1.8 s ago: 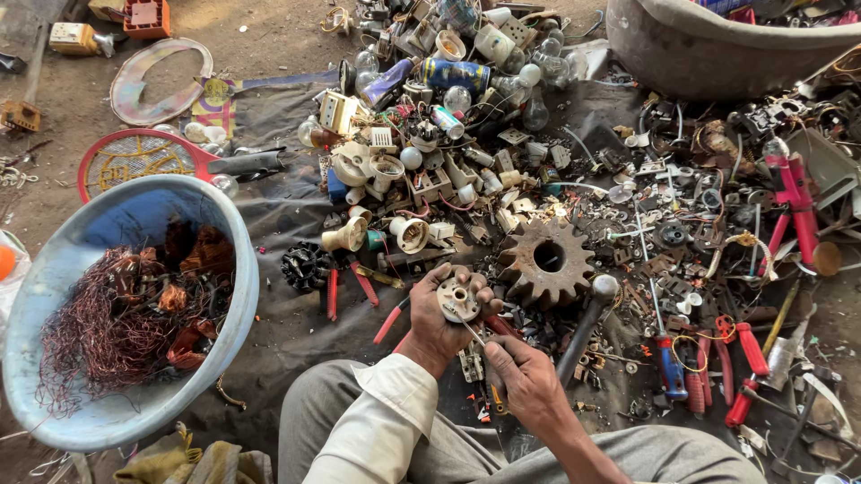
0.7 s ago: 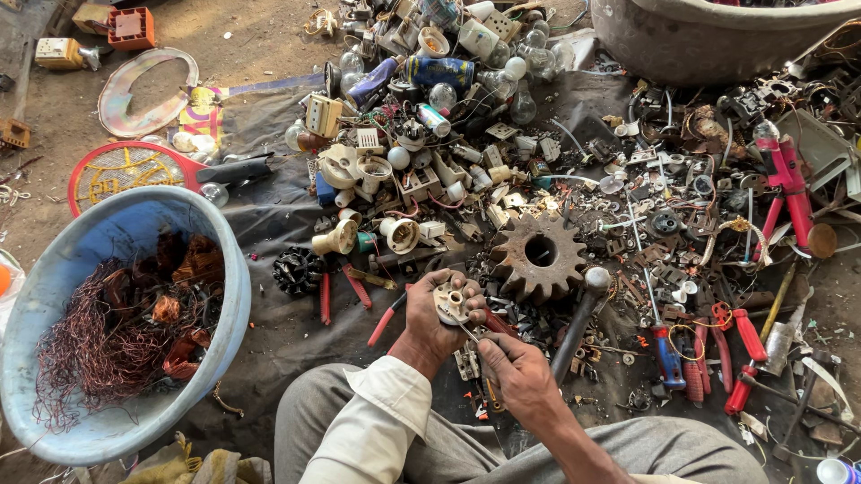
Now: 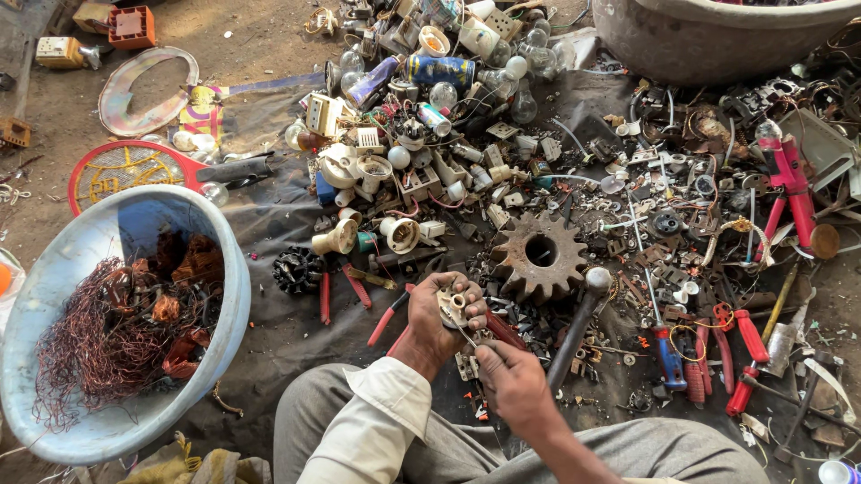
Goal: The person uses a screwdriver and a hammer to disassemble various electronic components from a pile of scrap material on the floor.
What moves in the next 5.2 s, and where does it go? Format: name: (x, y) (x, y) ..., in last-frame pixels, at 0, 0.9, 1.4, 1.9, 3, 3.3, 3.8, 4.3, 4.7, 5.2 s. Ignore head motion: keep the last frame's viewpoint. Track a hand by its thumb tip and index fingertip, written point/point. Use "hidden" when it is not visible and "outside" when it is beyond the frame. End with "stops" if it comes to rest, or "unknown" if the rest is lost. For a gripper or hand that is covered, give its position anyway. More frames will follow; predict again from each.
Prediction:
green-handled screwdriver: (478, 348) (476, 343) (476, 343) (480, 347) (489, 340) (491, 341) (490, 340) (489, 341) (486, 341) (505, 344)
right hand: (482, 349)/(475, 367) (470, 350)/(475, 340) (479, 355)/(478, 340) (479, 351)/(478, 358) (482, 347)/(492, 329) (488, 344)/(494, 337) (487, 345)/(496, 334) (478, 344)/(497, 316) (479, 343)/(483, 332) (484, 337)/(484, 329)

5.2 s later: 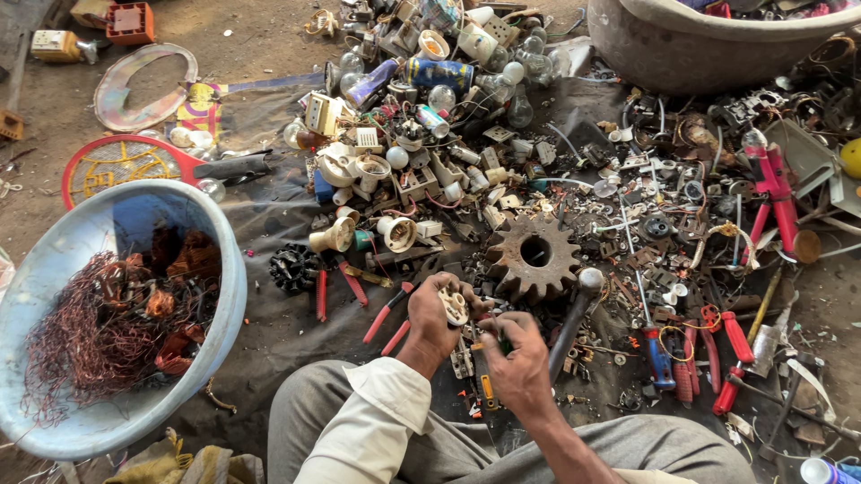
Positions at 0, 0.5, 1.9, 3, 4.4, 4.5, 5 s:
round cream bulb holder: (453, 305) (467, 319) (479, 328) (456, 300) (461, 306) stops
green-handled screwdriver: (503, 342) (494, 339) (520, 317) (496, 335) (498, 338) (502, 336) (504, 332)
left hand: (443, 278)/(453, 286) (458, 290)/(468, 298) (485, 300)/(505, 289) (441, 271)/(458, 272) (449, 278)/(464, 278) stops
right hand: (484, 334)/(483, 326) (472, 333)/(471, 330) (498, 321)/(492, 305) (478, 335)/(481, 315) (484, 335)/(489, 315) (497, 335)/(493, 329) (494, 329)/(501, 315)

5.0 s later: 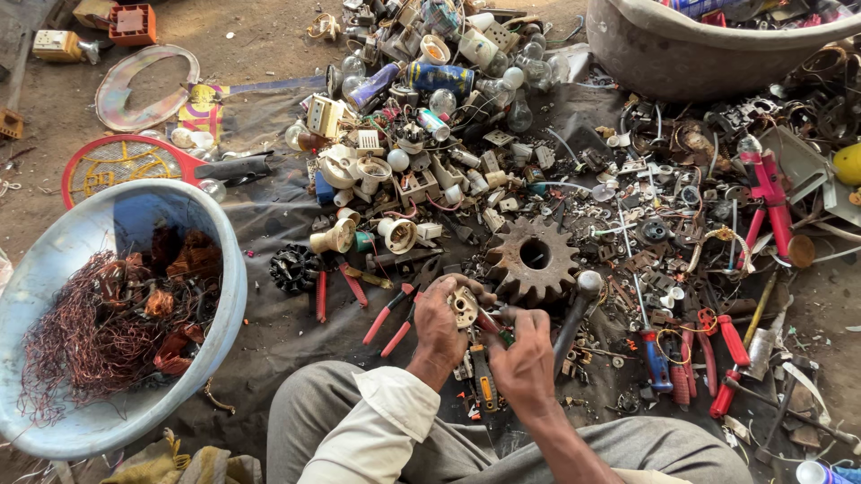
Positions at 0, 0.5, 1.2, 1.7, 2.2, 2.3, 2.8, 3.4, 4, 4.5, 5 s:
round cream bulb holder: (463, 307) (461, 306) (460, 305) (460, 306) (461, 307) (469, 313) (479, 322) (479, 320) (495, 310) (449, 297) (454, 302)
green-handled screwdriver: (504, 335) (501, 338) (503, 332) (504, 335) (522, 335) (512, 331) (506, 329) (506, 331) (496, 329) (487, 328) (475, 342)
left hand: (449, 281)/(466, 283) (449, 279)/(464, 280) (447, 280)/(463, 279) (448, 279)/(464, 281) (448, 278)/(469, 280) (458, 284)/(480, 289) (472, 298)/(487, 303) (470, 293)/(487, 301) (465, 293)/(478, 280) (428, 266)/(442, 276) (433, 264)/(443, 284)
right hand: (494, 332)/(502, 318) (486, 340)/(498, 338) (497, 331)/(503, 322) (499, 336)/(509, 329) (500, 325)/(507, 331) (492, 321)/(492, 310) (489, 326)/(493, 321) (489, 323)/(489, 323) (520, 304)/(512, 303) (489, 334)/(482, 321) (473, 342)/(463, 333)

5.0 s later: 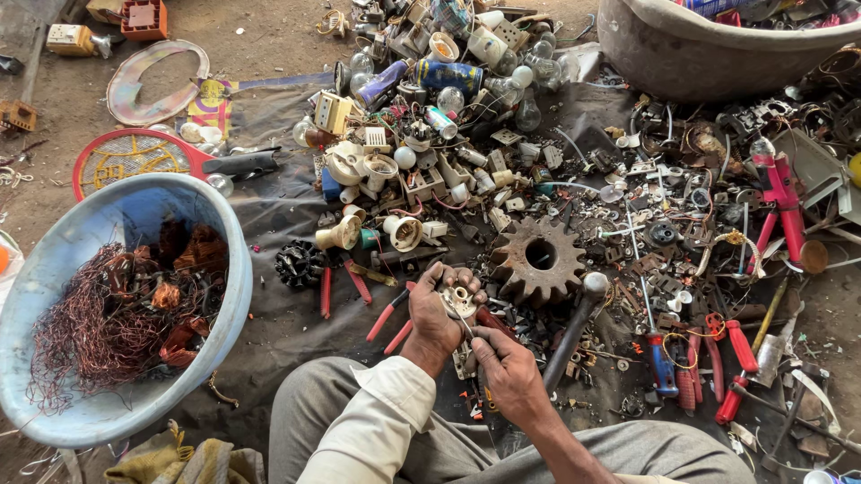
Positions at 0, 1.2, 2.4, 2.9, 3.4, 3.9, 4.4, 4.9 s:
round cream bulb holder: (457, 301) (461, 305) (463, 305) (466, 306) (461, 303) (462, 304) (469, 306) (500, 306)
green-handled screwdriver: (479, 342) (481, 337) (496, 339) (495, 344) (500, 339) (502, 335) (514, 339) (520, 327)
left hand: (437, 263)/(447, 283) (442, 270)/(449, 286) (444, 271)/(450, 285) (450, 273)/(456, 288) (444, 272)/(451, 286) (445, 272)/(452, 287) (454, 279)/(465, 290) (490, 309)/(495, 287)
right hand: (477, 342)/(467, 333) (480, 343)/(483, 324) (495, 341)/(500, 322) (487, 347)/(499, 340) (489, 347)/(506, 322) (498, 338)/(505, 328) (492, 332)/(490, 327) (516, 315)/(513, 304)

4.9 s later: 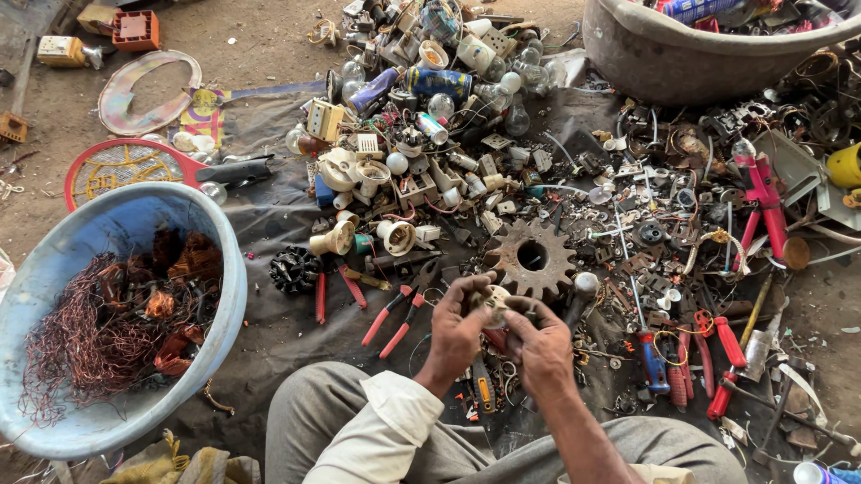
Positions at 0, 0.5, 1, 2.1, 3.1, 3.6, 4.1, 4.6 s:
round cream bulb holder: (495, 305) (481, 322) (461, 301) (460, 303) (462, 305) (464, 306) (476, 311) (474, 310)
green-handled screwdriver: (515, 326) (520, 313) (494, 328) (504, 330) (507, 330) (508, 333) (515, 323) (488, 342)
left hand: (485, 308)/(490, 286) (479, 293)/(493, 290) (458, 278)/(466, 269) (459, 276)/(464, 270) (462, 279)/(470, 273) (464, 281)/(471, 275) (471, 289)/(489, 280) (467, 279)/(482, 291)
right hand: (511, 313)/(508, 303) (506, 308)/(508, 293) (491, 327)/(482, 319) (498, 330)/(502, 324) (502, 334)/(512, 325) (499, 331)/(512, 328) (496, 321)/(492, 319) (471, 340)/(468, 323)

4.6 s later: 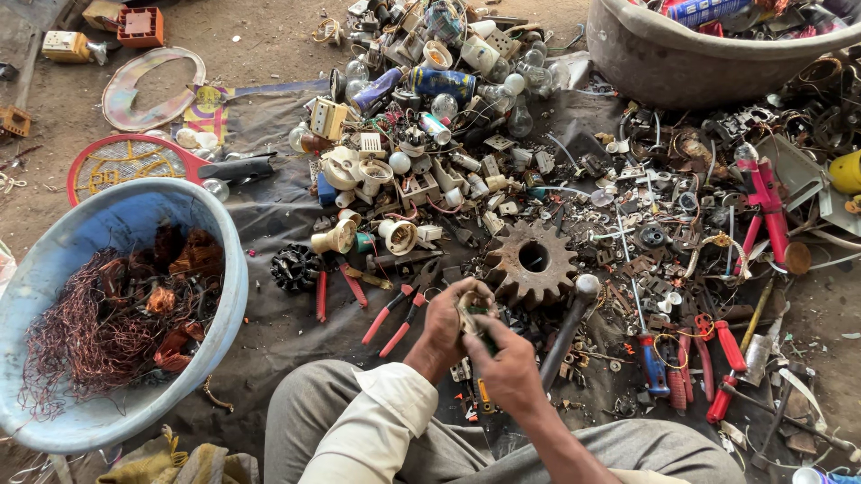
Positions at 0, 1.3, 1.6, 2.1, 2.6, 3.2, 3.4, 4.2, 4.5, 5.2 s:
left hand: (468, 278)/(483, 290) (477, 293)/(490, 312) (476, 297)/(485, 317) (476, 291)/(488, 304) (476, 291)/(487, 306) (475, 290)/(487, 303) (473, 289)/(486, 300) (477, 291)/(483, 298) (467, 283)/(472, 290) (472, 286)/(482, 297)
right hand: (472, 339)/(470, 322) (496, 343)/(482, 339) (500, 359)/(487, 329) (493, 341)/(500, 342) (493, 345)/(502, 346) (497, 347)/(508, 337) (497, 345)/(511, 319) (481, 328)/(483, 318) (488, 347)/(489, 328) (492, 347)/(490, 320)

